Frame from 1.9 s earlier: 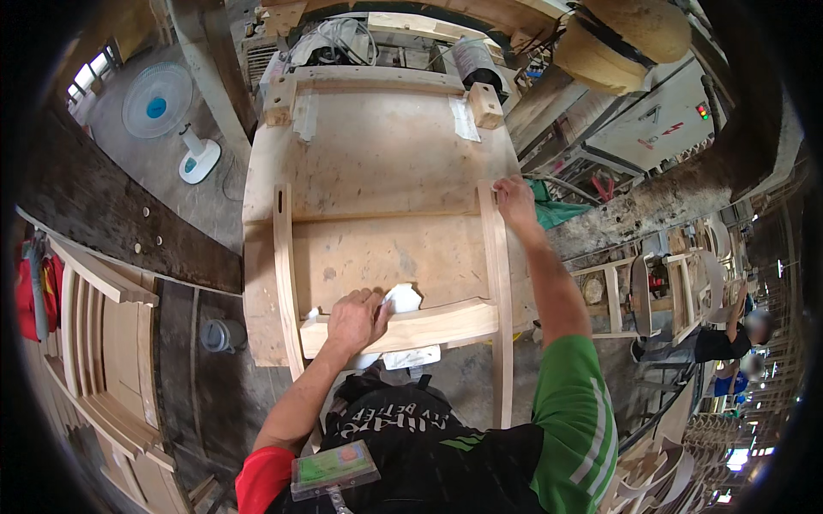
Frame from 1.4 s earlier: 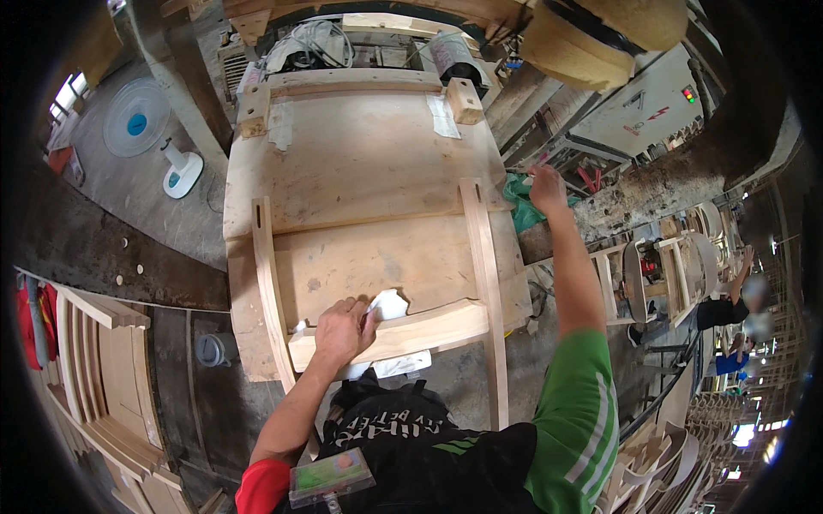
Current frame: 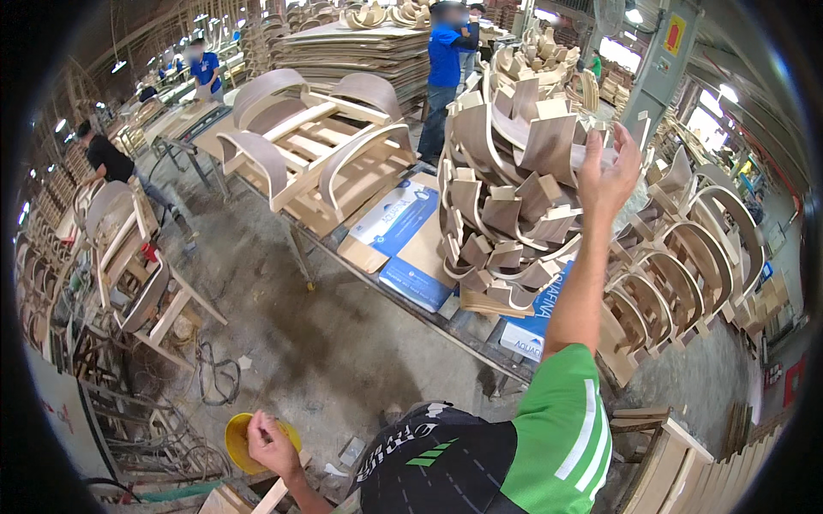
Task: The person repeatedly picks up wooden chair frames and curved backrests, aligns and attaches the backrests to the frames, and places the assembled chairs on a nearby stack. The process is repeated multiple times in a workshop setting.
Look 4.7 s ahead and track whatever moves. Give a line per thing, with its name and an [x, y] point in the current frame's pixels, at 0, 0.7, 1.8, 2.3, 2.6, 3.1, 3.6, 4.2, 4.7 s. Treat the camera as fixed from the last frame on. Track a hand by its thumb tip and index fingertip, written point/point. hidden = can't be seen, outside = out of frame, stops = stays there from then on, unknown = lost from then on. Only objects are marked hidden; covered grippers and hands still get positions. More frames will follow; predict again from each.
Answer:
curved brown wooden backrest: [553, 144] [553, 144] [548, 138] [472, 178] [375, 236] [174, 376] [156, 499] hidden hidden
left hand: [265, 419]/[261, 414] [287, 417]/[285, 417] [330, 481]/[328, 483] [308, 457]/[309, 460] [214, 455]/[195, 450] [126, 435]/[103, 412] unknown
right hand: [592, 132]/[617, 124] [608, 90]/[609, 92] [505, 109]/[510, 111] unknown

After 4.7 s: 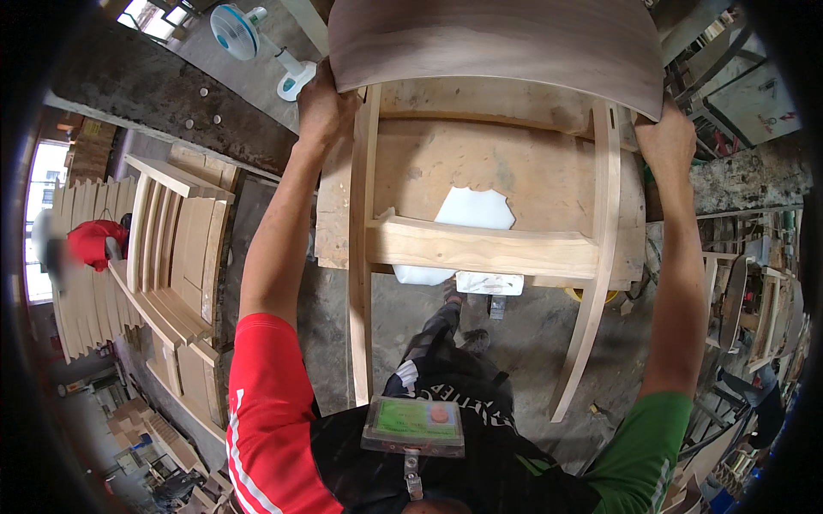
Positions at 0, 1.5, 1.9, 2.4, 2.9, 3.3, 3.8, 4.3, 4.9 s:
light wooden H-shaped chair frame: [482, 248] [482, 248] [482, 248] [482, 248] [482, 248] [484, 212] [509, 135] [496, 79] [497, 81]
curved brown wooden backrest: [495, 39] [529, 71] [521, 67] [491, 55] [503, 33] [488, 10] outside outside outside
left hand: [350, 77]/[336, 56] [351, 72]/[346, 59] [350, 73]/[343, 57] [359, 85]/[350, 58] [347, 186]/[333, 171] [351, 355]/[378, 358] [369, 275]/[385, 284] [362, 210]/[378, 230] [363, 211]/[380, 230]
right hand: [641, 103]/[651, 97] [618, 109]/[624, 107] [615, 106]/[620, 105] [654, 48]/[665, 39] [620, 267]/[637, 246] [575, 357]/[572, 363] [609, 286]/[604, 286] [603, 232]/[601, 232] [602, 233]/[601, 240]

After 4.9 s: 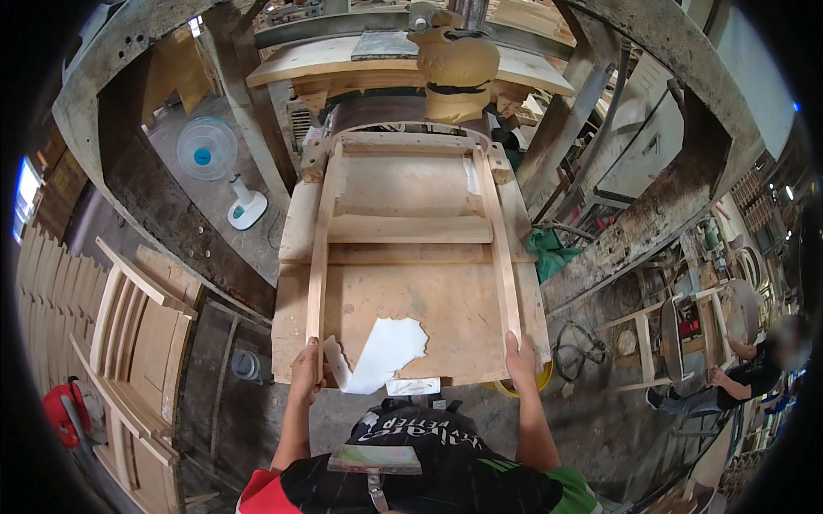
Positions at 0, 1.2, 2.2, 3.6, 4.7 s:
curved brown wooden backrest: [409, 112] [405, 125] [396, 125] [389, 130] [400, 126]
right hand: [509, 333]/[512, 339] [513, 332]/[516, 334] [517, 330]/[522, 335] [517, 324]/[503, 336] [522, 322]/[505, 335]

